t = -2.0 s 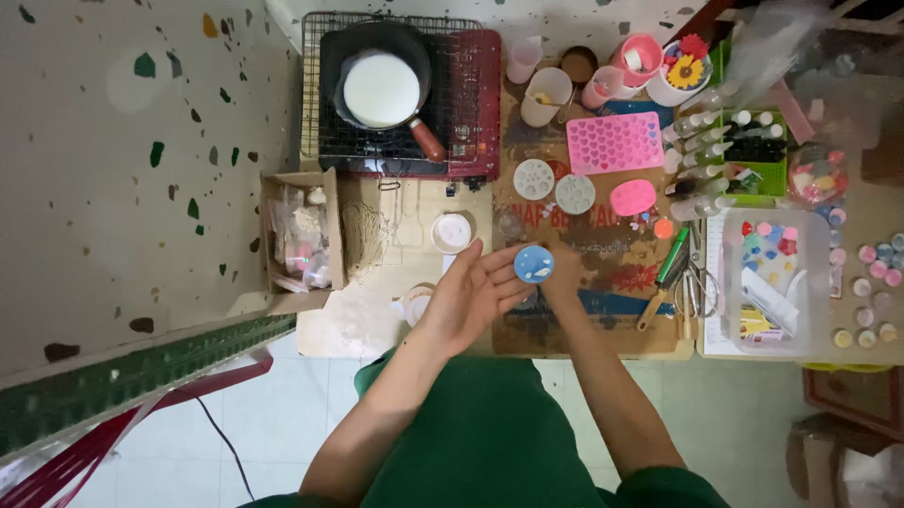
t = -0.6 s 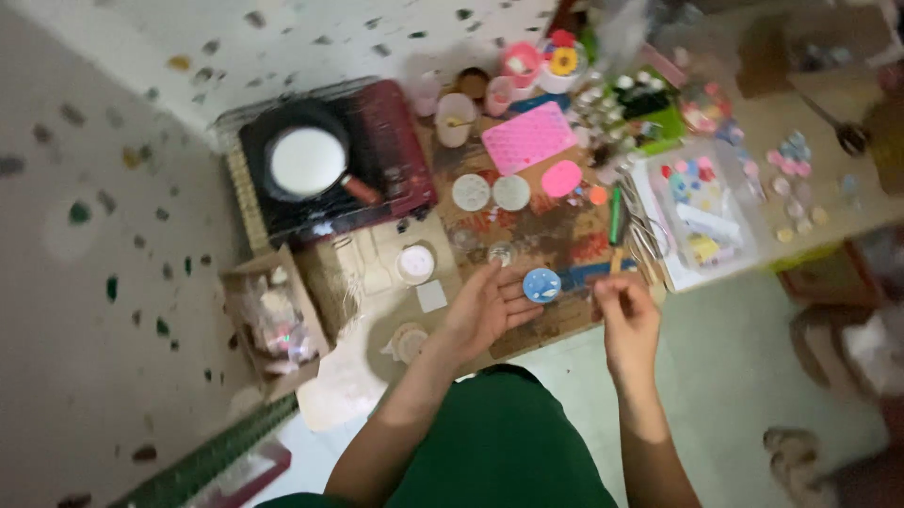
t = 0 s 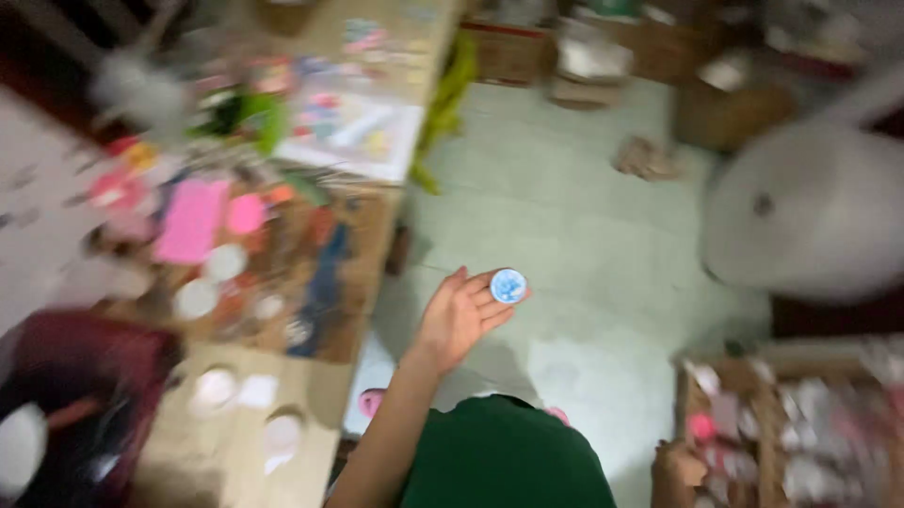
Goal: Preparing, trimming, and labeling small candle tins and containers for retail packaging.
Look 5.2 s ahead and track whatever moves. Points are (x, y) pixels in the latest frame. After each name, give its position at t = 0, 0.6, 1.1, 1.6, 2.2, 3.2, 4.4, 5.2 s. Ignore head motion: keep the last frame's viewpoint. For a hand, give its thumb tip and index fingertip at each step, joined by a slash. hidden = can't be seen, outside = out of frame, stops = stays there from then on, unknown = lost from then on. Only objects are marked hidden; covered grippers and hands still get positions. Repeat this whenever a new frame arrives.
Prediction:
blue decorated tealight candle: (508, 286) (848, 284) outside outside outside outside (770, 292) (563, 216)
left hand: (462, 271)/(507, 276) (771, 248)/(805, 278) (840, 248)/(869, 288) (871, 290)/(899, 331) (860, 284)/(885, 323) (859, 290)/(884, 332) (684, 261)/(720, 283) (507, 214)/(551, 217)
right hand: (667, 434)/(681, 448) outside outside unknown

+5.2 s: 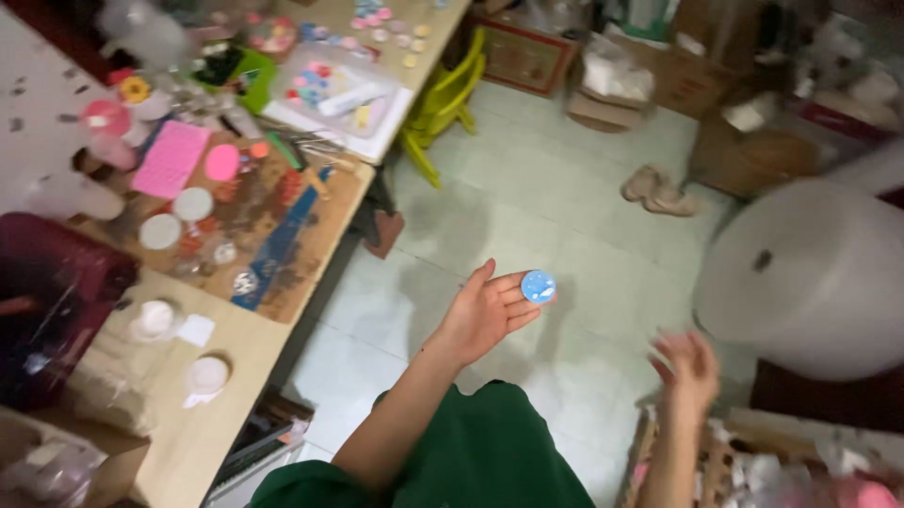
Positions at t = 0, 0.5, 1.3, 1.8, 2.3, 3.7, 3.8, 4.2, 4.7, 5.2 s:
blue decorated tealight candle: (538, 286) (400, 179) outside outside stops
small clear jar of white bits: (223, 251) (223, 251) (223, 251) (223, 251) (223, 251) (226, 273) (233, 272) (244, 270) (252, 273) (250, 262)
left hand: (491, 262)/(538, 276) (375, 186)/(423, 189) (302, 101)/(316, 100) (251, 135)/(258, 136) (135, 397)/(144, 389) (222, 291)/(220, 285) (221, 282)/(222, 278) (234, 272)/(235, 269) (249, 277)/(249, 273) (207, 294)/(211, 290)
right hand: (678, 362)/(697, 345) (418, 210)/(419, 130) outside (348, 28)/(344, 18) (222, 232)/(210, 222) (219, 280)/(195, 262) (225, 277)/(204, 258) (228, 273)/(209, 257) (239, 279)/(205, 255) (283, 274)/(261, 248)

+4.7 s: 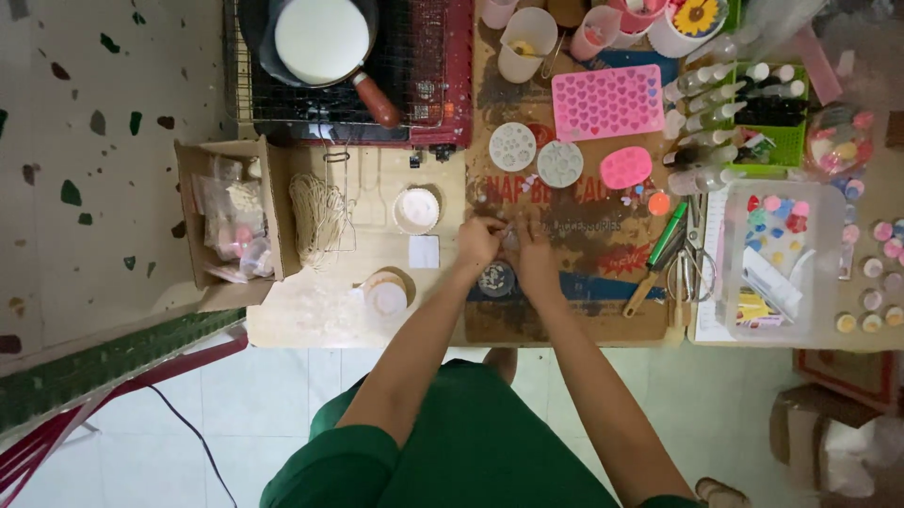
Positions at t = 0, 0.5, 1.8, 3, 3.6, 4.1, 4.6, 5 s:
small clear jar of white bits: (508, 237) (519, 229) (519, 229) (250, 176) hidden hidden hidden hidden
small clear jar of beads: (496, 278) (496, 278) (496, 276) (209, 199) hidden hidden hidden hidden
left hand: (500, 231)/(503, 226) (478, 228)/(480, 222) (489, 266)/(490, 260) (241, 206)/(203, 197) (523, 270)/(529, 215) (839, 428)/(826, 421) outside outside
right hand: (508, 252)/(522, 208) (526, 284)/(547, 248) (515, 270)/(515, 269) (235, 219)/(211, 143) (551, 247)/(521, 216) (828, 440)/(822, 403) outside/(898, 378) outside

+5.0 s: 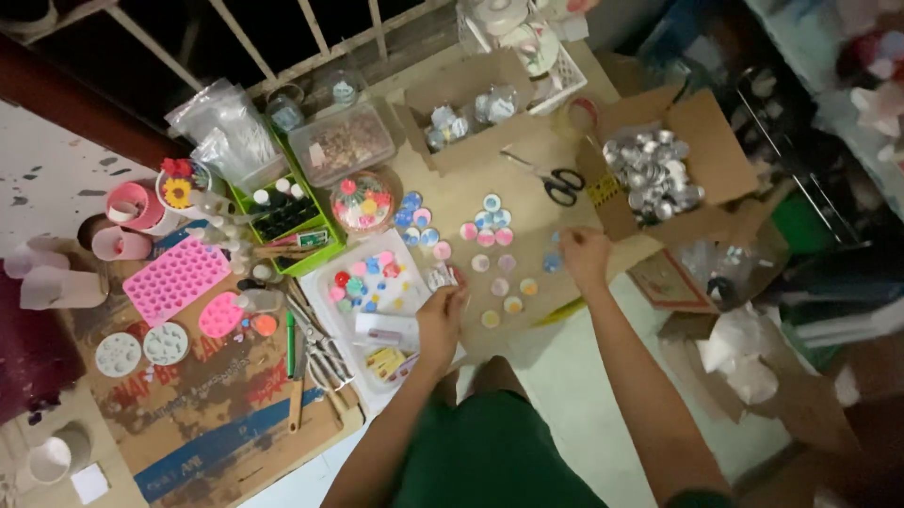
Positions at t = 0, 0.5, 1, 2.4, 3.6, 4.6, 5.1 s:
black-handled scissors: (548, 178) (533, 185) (593, 250) (626, 307) (661, 322) (660, 349) (661, 354)
white and yellow tealight candle: (490, 319) (490, 319) (473, 298) hidden (526, 243) (572, 284) (579, 287)
left hand: (462, 294)/(462, 293) (492, 319)/(472, 296) (485, 303)/(466, 287) (476, 312)/(458, 287) (533, 264)/(524, 229) (567, 309)/(584, 272) (571, 312)/(586, 281)
right hand: (564, 231)/(564, 240) (550, 195)/(551, 189) (593, 267)/(599, 276) (634, 329)/(628, 334) (671, 358)/(662, 347) (680, 395)/(688, 380) (679, 401)/(689, 387)

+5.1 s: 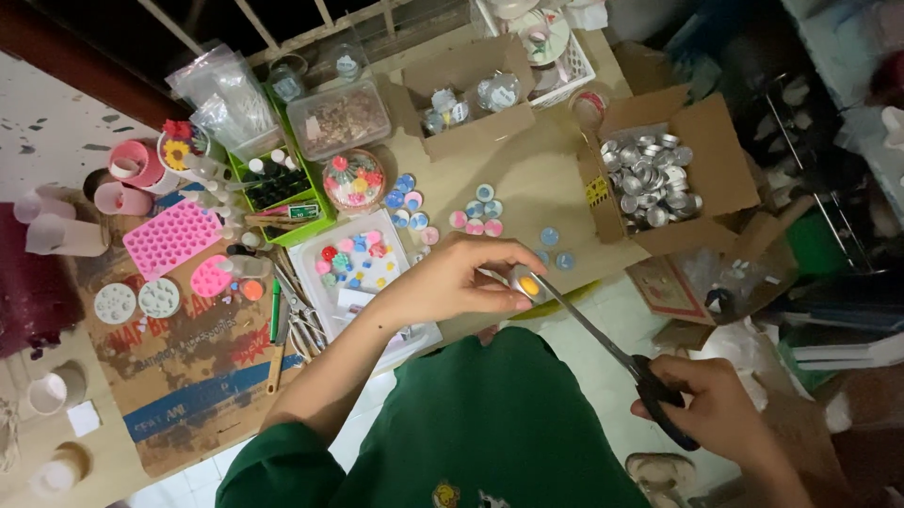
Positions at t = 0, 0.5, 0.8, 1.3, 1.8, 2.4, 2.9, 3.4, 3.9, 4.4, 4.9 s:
black-handled scissors: (629, 364) (627, 370) (631, 376) (634, 380) (646, 381) (622, 351) (610, 369) (613, 369) (624, 371) (630, 380) (631, 383)
white and yellow tealight candle: (527, 282) (531, 289) (537, 291) (541, 296) (547, 294) (489, 277) (475, 285) (462, 292) stops
white and yellow tealight candle: (512, 280) (512, 280) (512, 280) (512, 280) (512, 280) (512, 280) (512, 280) (516, 276) (547, 267) (558, 284) (565, 288)
left hand: (520, 307)/(539, 278) (522, 311)/(543, 281) (523, 313)/(545, 287) (528, 318)/(551, 294) (529, 316)/(561, 273) (494, 287)/(490, 253) (505, 297)/(498, 278) (519, 287)/(518, 258) (539, 292)/(555, 255) (545, 308)/(563, 277) (550, 311)/(571, 281)
right hand: (636, 411)/(648, 399) (635, 417)/(645, 408) (637, 426)/(644, 411) (637, 428)/(647, 421) (647, 420)/(655, 419) (609, 366)/(616, 386) (600, 381)/(604, 405) (601, 390)/(607, 401) (618, 412)/(640, 402) (629, 422)/(641, 412) (629, 424)/(639, 420)

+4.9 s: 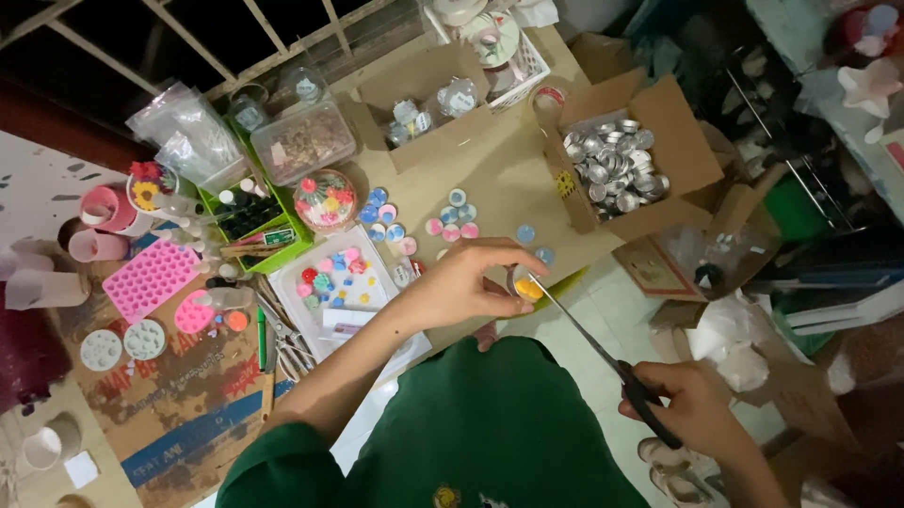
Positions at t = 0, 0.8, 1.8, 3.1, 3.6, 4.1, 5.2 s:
black-handled scissors: (619, 370) (628, 350) (550, 285) (562, 363) (581, 374) (587, 370) (583, 341)
white and yellow tealight candle: (525, 285) (520, 292) (483, 278) stops
white paper label strip: hidden hidden (342, 335) (376, 377) (391, 382) (409, 360) hidden
left hand: (521, 309)/(538, 277) (522, 305)/(535, 263) (375, 334)/(370, 335) (401, 334)/(429, 300) (422, 340)/(461, 317) (442, 323)/(479, 295) (484, 243)/(486, 227)
right hand: (621, 411)/(631, 405) (617, 370)/(628, 384) (551, 300)/(553, 305) (583, 398)/(572, 401) (603, 412)/(595, 417) (609, 407)/(602, 409) (582, 351)/(588, 376)

